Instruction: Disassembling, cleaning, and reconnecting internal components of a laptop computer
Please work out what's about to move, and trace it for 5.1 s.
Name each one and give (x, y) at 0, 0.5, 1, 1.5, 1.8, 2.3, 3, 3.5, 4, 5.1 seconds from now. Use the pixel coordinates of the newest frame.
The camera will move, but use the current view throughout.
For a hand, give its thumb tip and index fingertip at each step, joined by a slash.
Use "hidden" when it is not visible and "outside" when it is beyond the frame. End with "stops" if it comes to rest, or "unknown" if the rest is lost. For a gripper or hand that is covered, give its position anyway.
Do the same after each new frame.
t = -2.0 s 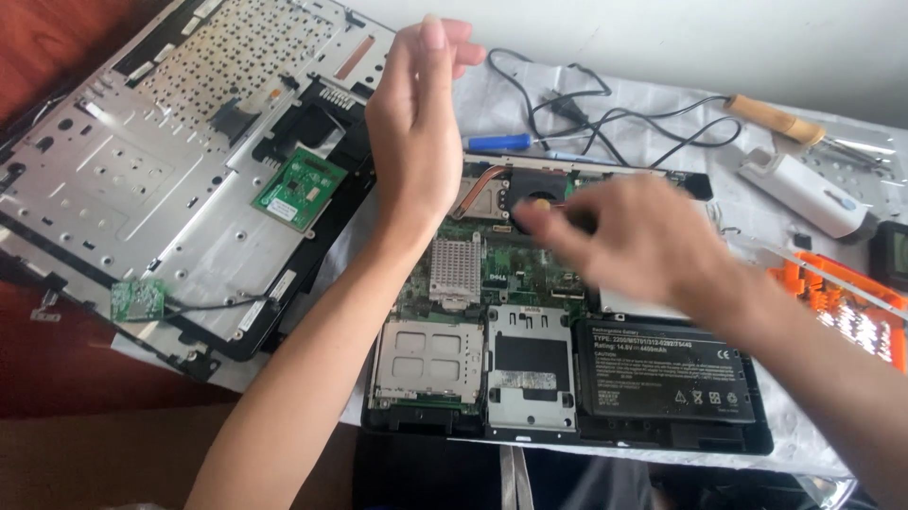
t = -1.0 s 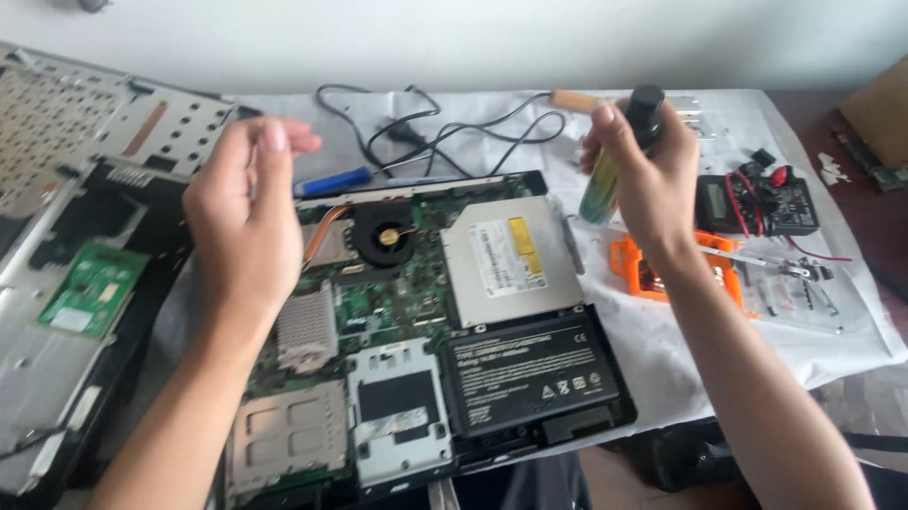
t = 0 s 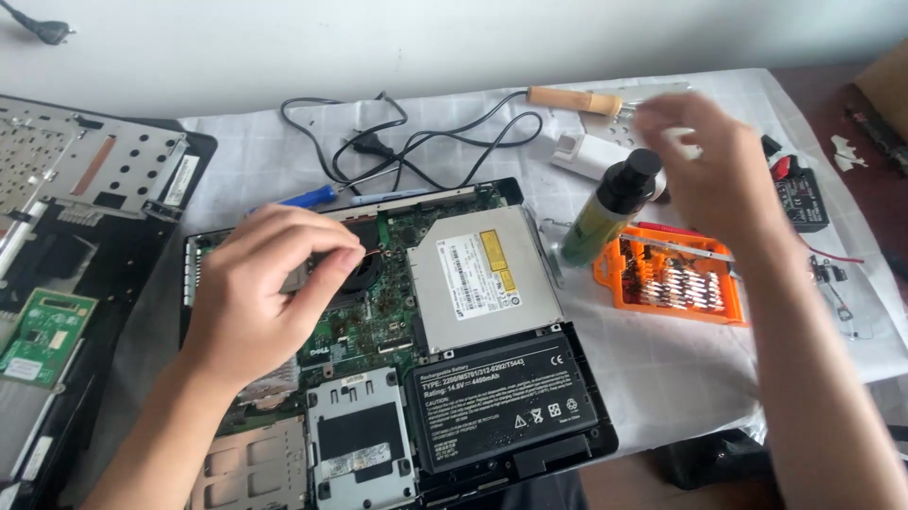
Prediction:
white plastic cleaning brush: (603, 159) (740, 37) (217, 309) (429, 236) (447, 329) (477, 274) (532, 236) (559, 300) (557, 293) (467, 183)
left hand: (353, 253)/(353, 251) (336, 261)/(341, 240) (264, 371)/(283, 278) (441, 266)/(447, 219) (448, 361)/(463, 333) (473, 313)/(487, 295) (531, 277)/(534, 255) (549, 334)/(545, 329) (549, 325)/(560, 290) (460, 224)/(450, 209)
right hand: (689, 158)/(645, 113) (711, 97)/(713, 101) (381, 311)/(350, 220) (521, 318)/(500, 255) (526, 337)/(531, 281) (544, 321)/(538, 274) (569, 317)/(558, 270) (570, 315)/(571, 301) (571, 318)/(559, 267) (569, 320)/(537, 285)

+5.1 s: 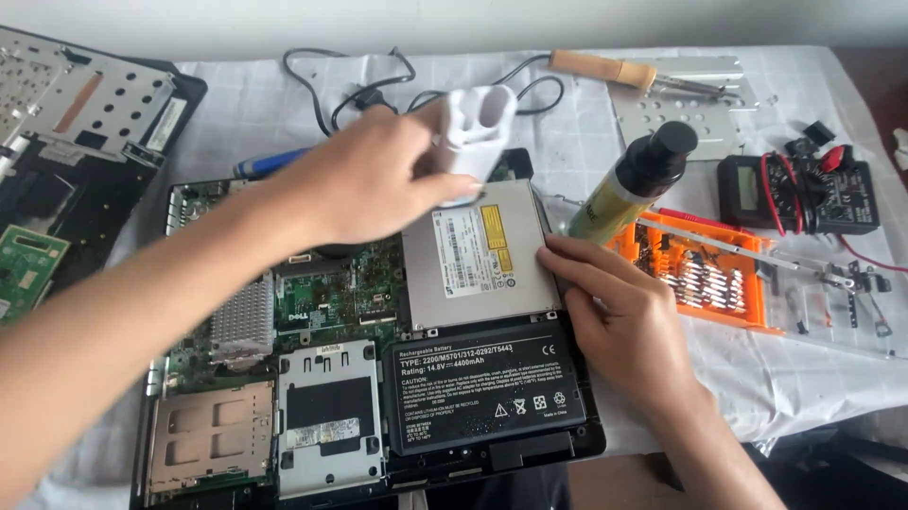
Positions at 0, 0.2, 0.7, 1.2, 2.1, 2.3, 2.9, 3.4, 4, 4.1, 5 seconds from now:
white plastic cleaning brush: (472, 139) (467, 166) (519, 212) (567, 237) (442, 222) (427, 209) (489, 347) (447, 387) (617, 408) (572, 401) (553, 406)
left hand: (462, 184)/(455, 168) (445, 201)/(447, 171) (511, 260)/(515, 248) (537, 281)/(548, 249) (428, 269)/(439, 246) (427, 263)/(442, 225) (462, 393)/(516, 358) (415, 388)/(480, 369) (559, 411)/(604, 400) (527, 427)/(573, 400) (513, 450)/(554, 409)
right hand: (574, 296)/(543, 256) (576, 293)/(547, 253) (573, 291)/(553, 259) (563, 292)/(564, 283) (575, 291)/(549, 252) stops

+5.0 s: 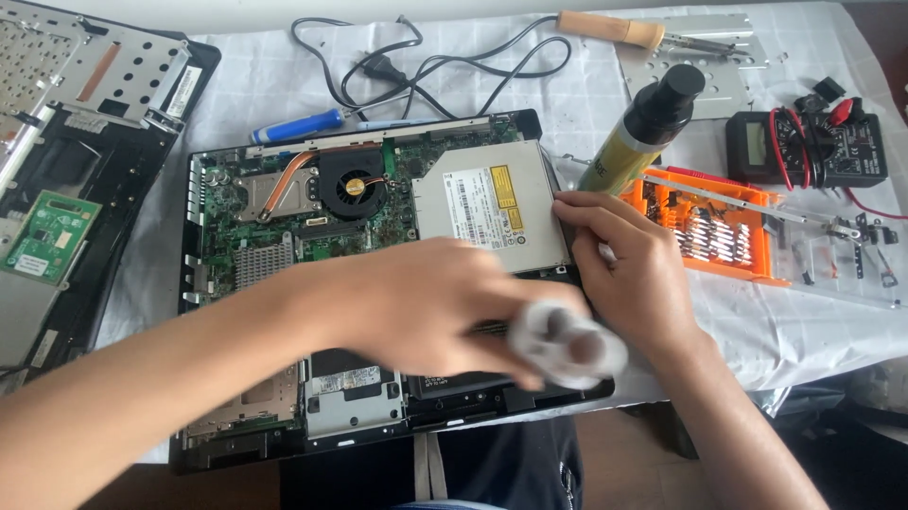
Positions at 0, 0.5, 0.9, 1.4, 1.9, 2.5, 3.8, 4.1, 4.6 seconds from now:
white plastic cleaning brush: (563, 343) (532, 225) (567, 187) (506, 222) (461, 210) (647, 363) (528, 327) (519, 379) (486, 296)
left hand: (526, 384)/(564, 345) (515, 246)/(533, 217) (564, 232)/(560, 190) (495, 244)/(498, 220) (459, 260)/(467, 219) (609, 361)/(598, 306) (514, 362)/(525, 317) (495, 389)/(516, 346) (481, 358)/(486, 322)
right hand: (583, 242)/(561, 211) (578, 241)/(562, 219) (576, 253)/(570, 233) (577, 241)/(561, 215) (578, 242)/(555, 210) (581, 247)/(555, 211) (582, 246)/(559, 215) (589, 240)/(565, 207) (552, 297)/(536, 262)

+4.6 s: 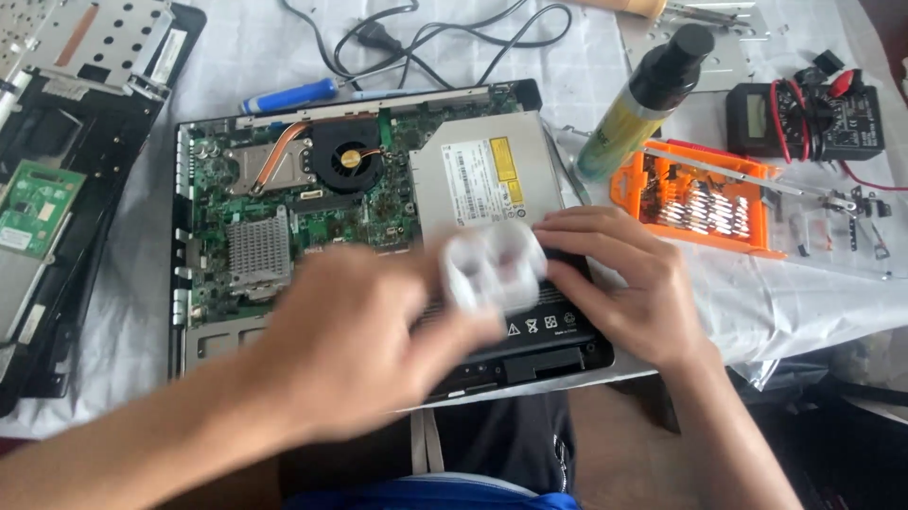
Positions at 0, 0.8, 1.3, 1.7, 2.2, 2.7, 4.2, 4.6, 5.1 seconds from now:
white plastic cleaning brush: (491, 269) (451, 256) (530, 297) (450, 358) (495, 357) (395, 353) (369, 386) (380, 392) (360, 370)
left hand: (487, 329)/(491, 295) (462, 322)/(460, 288) (506, 344)/(497, 313) (437, 384)/(463, 326) (480, 386)/(493, 330) (405, 387)/(422, 326) (363, 418)/(369, 377) (371, 417)/(374, 376) (356, 432)/(370, 388)
right hand: (554, 274)/(538, 239) (545, 278)/(538, 264) (552, 292)/(545, 269) (540, 279)/(536, 267) (541, 278)/(536, 264) (539, 279)/(533, 265) (416, 434)/(394, 224) (420, 423)/(392, 232) (418, 430)/(385, 240)

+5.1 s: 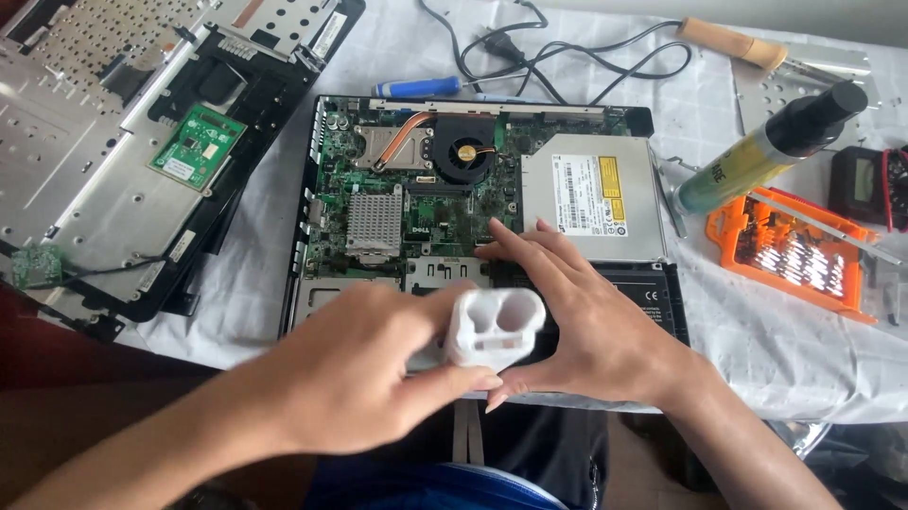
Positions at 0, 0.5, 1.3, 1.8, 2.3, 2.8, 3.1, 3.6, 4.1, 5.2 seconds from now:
white plastic cleaning brush: (492, 329) (462, 270) (440, 287) (406, 317) (412, 357) (400, 372) (423, 234) (457, 336) (495, 397) (397, 329)
left hand: (486, 382)/(495, 347) (455, 323)/(475, 280) (437, 337)/(450, 273) (420, 362)/(427, 328) (407, 367)/(427, 328) (410, 394)/(426, 350) (424, 275)/(431, 211) (445, 361)/(461, 307) (469, 394)/(480, 334) (404, 337)/(383, 304)
right hand: (496, 403)/(499, 221) (493, 410)/(496, 227) (491, 405)/(490, 232) (494, 407)/(478, 255) (495, 410)/(479, 259) (493, 410)/(476, 261) (496, 409)/(477, 262) (496, 400)/(478, 265) (504, 396)/(489, 248) (501, 413)/(491, 241)

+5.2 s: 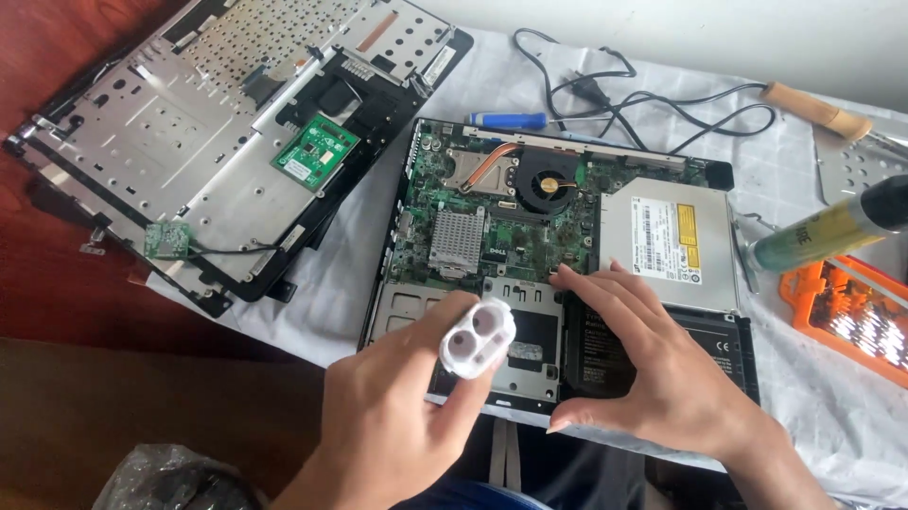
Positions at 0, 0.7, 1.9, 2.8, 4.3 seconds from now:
white plastic cleaning brush: (475, 339) (330, 301) (433, 285) (380, 276) (538, 108)
left hand: (480, 347)/(465, 313) (391, 326)/(360, 301) (464, 321)/(439, 296) (407, 319)/(400, 291) (545, 139)/(545, 104)
right hand: (550, 436)/(561, 268) (552, 432)/(561, 273) (552, 432)/(561, 274) (552, 431)/(555, 276) (562, 235)/(561, 169)

